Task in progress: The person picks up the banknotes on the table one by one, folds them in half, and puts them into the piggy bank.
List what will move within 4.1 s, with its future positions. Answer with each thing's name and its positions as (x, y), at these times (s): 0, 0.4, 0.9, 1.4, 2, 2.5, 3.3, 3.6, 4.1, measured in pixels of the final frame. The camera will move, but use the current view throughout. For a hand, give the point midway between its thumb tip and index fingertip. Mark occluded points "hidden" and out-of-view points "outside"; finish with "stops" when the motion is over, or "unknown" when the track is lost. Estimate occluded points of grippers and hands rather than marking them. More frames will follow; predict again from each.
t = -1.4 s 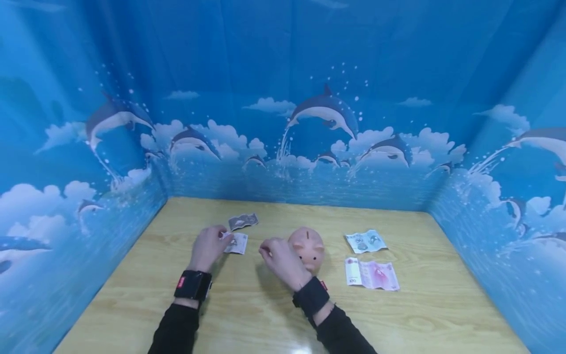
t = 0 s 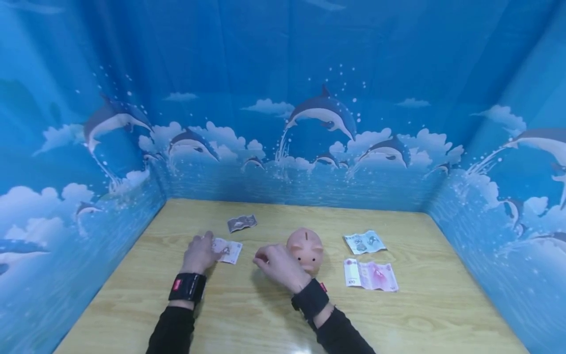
pale purple-brown banknote: (222, 249) (225, 252) (229, 248) (231, 236) (237, 234) (244, 235) (246, 234) (256, 235) (254, 236)
left hand: (214, 246) (216, 246) (217, 239) (221, 230) (226, 226) (229, 227) (234, 218) (237, 221) (251, 229)
right hand: (251, 261) (252, 262) (251, 263) (253, 262) (259, 249) (262, 238) stops

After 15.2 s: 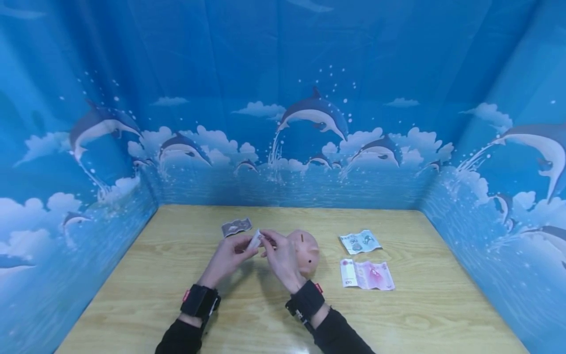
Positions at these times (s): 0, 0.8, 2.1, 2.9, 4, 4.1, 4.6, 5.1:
pale purple-brown banknote: (256, 240) (256, 241) (259, 238) (265, 236) (265, 234) (266, 235) (272, 235) (284, 236)
right hand: (259, 235) (259, 235) (261, 233) (262, 234) (255, 240) (256, 242) (263, 242) (276, 243)

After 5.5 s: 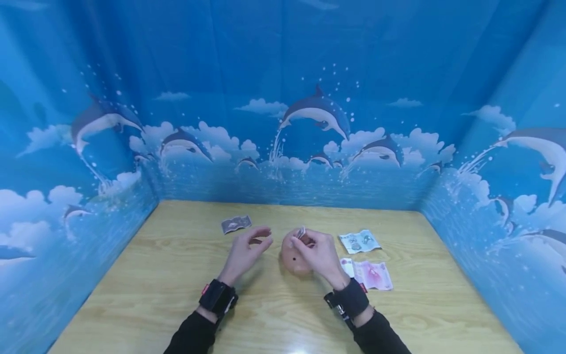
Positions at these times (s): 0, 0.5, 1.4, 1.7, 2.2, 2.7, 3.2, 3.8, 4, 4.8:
pale purple-brown banknote: (301, 234) (309, 232) (315, 229) (316, 228) (313, 227) (310, 226) stops
left hand: (270, 234) (283, 228) (298, 236) (298, 238) (301, 241) unknown
right hand: (292, 242) (299, 239) (305, 234) (306, 234) (304, 232) (301, 231) stops

